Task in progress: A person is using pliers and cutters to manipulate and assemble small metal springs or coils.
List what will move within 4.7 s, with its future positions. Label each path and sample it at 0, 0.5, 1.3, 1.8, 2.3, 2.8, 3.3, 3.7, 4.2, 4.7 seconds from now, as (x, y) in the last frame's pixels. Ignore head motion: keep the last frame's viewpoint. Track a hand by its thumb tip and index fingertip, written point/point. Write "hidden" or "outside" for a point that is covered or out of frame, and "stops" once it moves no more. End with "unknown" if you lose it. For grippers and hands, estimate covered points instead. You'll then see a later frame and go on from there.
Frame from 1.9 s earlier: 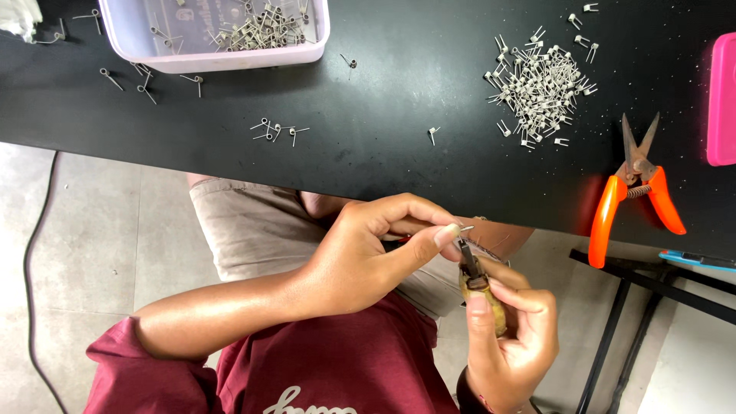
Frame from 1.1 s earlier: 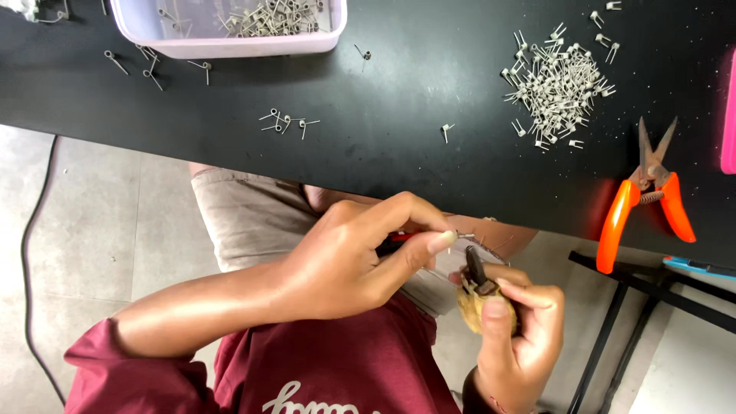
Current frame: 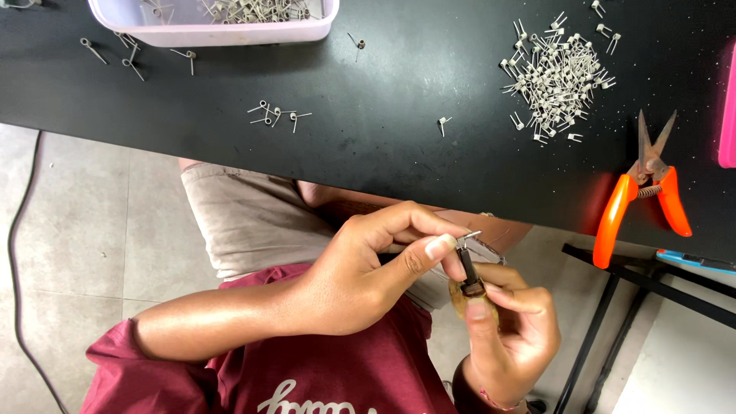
small red and black screwdriver: hidden hidden (419, 235) hidden hidden hidden (425, 250) (425, 250) (425, 250) (414, 243)
small metal coil: (460, 240) (469, 224) (466, 233) (458, 234) (469, 252) (458, 246) (456, 241) (454, 237) (459, 239) (465, 241)
left hand: (443, 245)/(466, 240) (462, 232)/(467, 210) (455, 237)/(464, 214) (440, 235)/(461, 223) (453, 274)/(457, 258) (437, 239)/(462, 253) (455, 269)/(468, 240) (438, 230)/(452, 252) (450, 262)/(469, 241) (448, 249)/(452, 211)
right hand: (476, 303)/(490, 302) (477, 304)/(501, 307) (475, 309)/(498, 312) (476, 306)/(498, 311) (485, 304)/(508, 307) (478, 298)/(499, 298) (482, 303)/(504, 304) (476, 292)/(495, 293) (479, 304)/(502, 305) (480, 296)/(503, 302)

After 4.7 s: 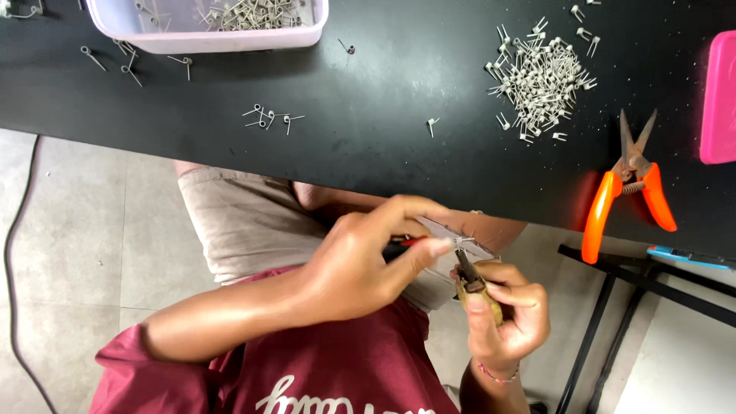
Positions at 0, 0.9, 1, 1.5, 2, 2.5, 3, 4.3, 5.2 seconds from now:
yellow-handled pliers: (475, 287) (476, 295) (477, 296) (476, 298) (481, 307) (483, 313) (492, 320) (463, 326) (479, 308)
small red and black screwdriver: (408, 243) (446, 244) (440, 244) (412, 243) (416, 243) (427, 253) hidden hidden (418, 289)
small metal coil: (458, 240) (464, 244) (464, 245) (463, 246) (465, 251) (470, 278) (476, 311) (431, 313) (451, 310)
left hand: (441, 248)/(445, 211) (442, 251)/(457, 235) (449, 252)/(459, 241) (449, 245)/(461, 222) (456, 249)/(455, 243) (439, 252)/(461, 252) (460, 320)/(461, 303) (437, 300)/(437, 307) (435, 304)/(454, 261)
right hand: (474, 294)/(496, 299) (476, 301)/(497, 304) (477, 304)/(497, 306) (476, 307)/(495, 308) (484, 316)/(501, 316) (492, 322)/(503, 316) (509, 332)/(510, 316) (469, 350)/(475, 331) (481, 327)/(490, 311)

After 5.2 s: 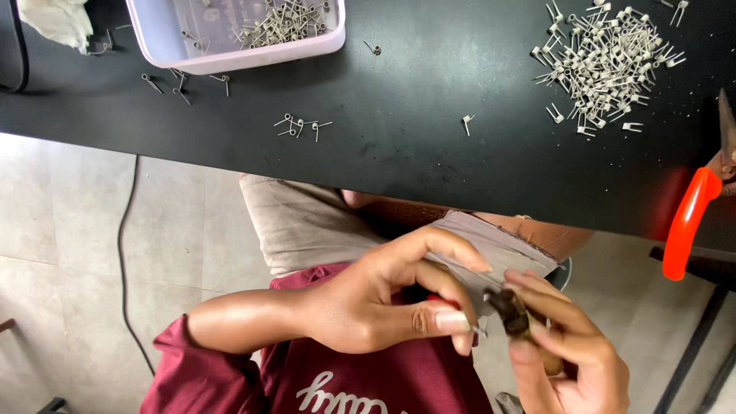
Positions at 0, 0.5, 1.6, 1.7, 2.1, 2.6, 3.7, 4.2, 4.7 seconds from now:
yellow-handled pliers: (520, 325) (514, 346) (514, 337) (513, 336) (518, 332) (519, 333) outside outside outside
small red and black screwdriver: (443, 304) (423, 308) (453, 269) (455, 269) (448, 271) (452, 275) (427, 339) (421, 320) (433, 321)
small metal coil: (478, 330) hidden hidden hidden hidden hidden (462, 383) (472, 368) hidden
left hand: (459, 322)/(486, 275) (468, 336)/(462, 332) (495, 281)/(486, 288) (493, 282)/(485, 284) (493, 284)/(493, 289) (495, 290)/(493, 289) (445, 399)/(456, 372) (435, 392)/(466, 359) (456, 373)/(474, 371)
right hand: (521, 348)/(533, 330) (521, 365)/(534, 356) (519, 355)/(542, 348) (516, 355)/(542, 346) (521, 353)/(546, 345) (525, 354)/(551, 348) (480, 405)/outside (492, 388)/outside (505, 404)/outside

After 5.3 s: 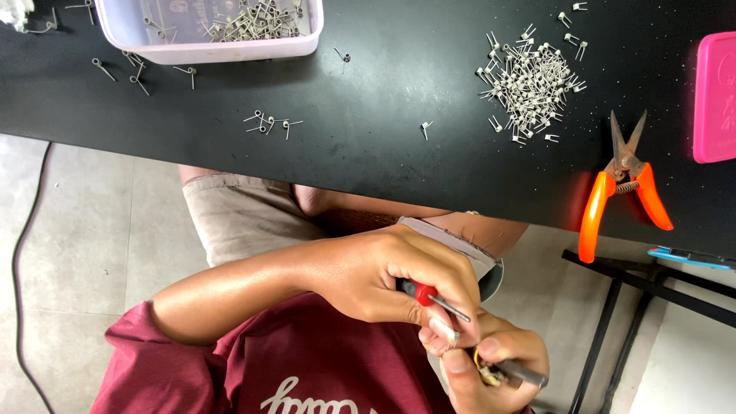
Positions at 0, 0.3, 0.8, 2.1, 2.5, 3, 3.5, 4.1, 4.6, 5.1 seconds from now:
yellow-handled pliers: (492, 370) (495, 365) (492, 357) (456, 283) stops
orange-handled cutters: hidden hidden hidden (631, 173) (566, 261) (534, 252) (538, 252) (539, 246) (535, 245) (542, 245)
small red and black screwdriver: (424, 294) (424, 295) (413, 292) (445, 254) (494, 222) (497, 207) (499, 207) (506, 196) (505, 198) (512, 197)
small metal coil: hidden hidden hidden hidden hidden (570, 212) (572, 212) (579, 196) (576, 197) (584, 198)
left hand: (440, 330)/(476, 330) (445, 329)/(475, 329) (446, 323)/(463, 325) (486, 229)/(515, 260) (546, 203)/(570, 220) (546, 194)/(564, 203) (550, 194)/(562, 207) (556, 182)/(571, 193) (533, 179)/(571, 193) (543, 178)/(581, 192)
right hand: (453, 356)/(487, 352) (457, 351)/(488, 347) (446, 346)/(487, 346) (588, 185)/(660, 155) (561, 303)/(577, 222) (516, 294)/(548, 248) (529, 292)/(552, 241) (545, 278)/(561, 225) (534, 277)/(557, 228) (541, 278)/(568, 228)

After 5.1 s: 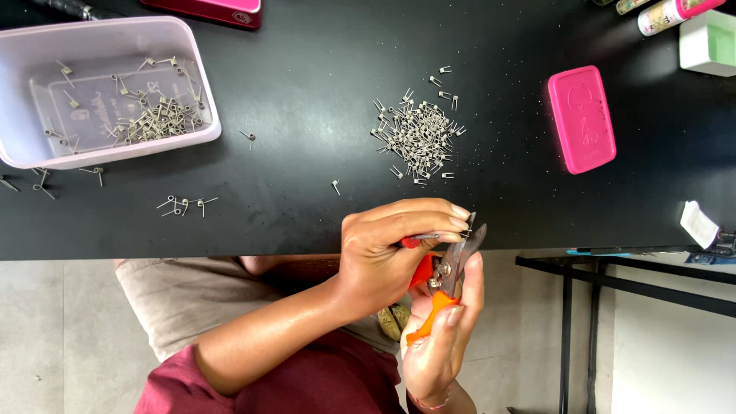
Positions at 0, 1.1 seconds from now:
orange-handled cutters: (443, 278) (488, 274)
small red and black screwdriver: (411, 241) (397, 235)
small metal coil: (465, 233) (440, 224)
left hand: (434, 220)/(459, 230) (425, 231)/(436, 225)
right hand: (457, 305)/(473, 255) (492, 305)/(533, 260)

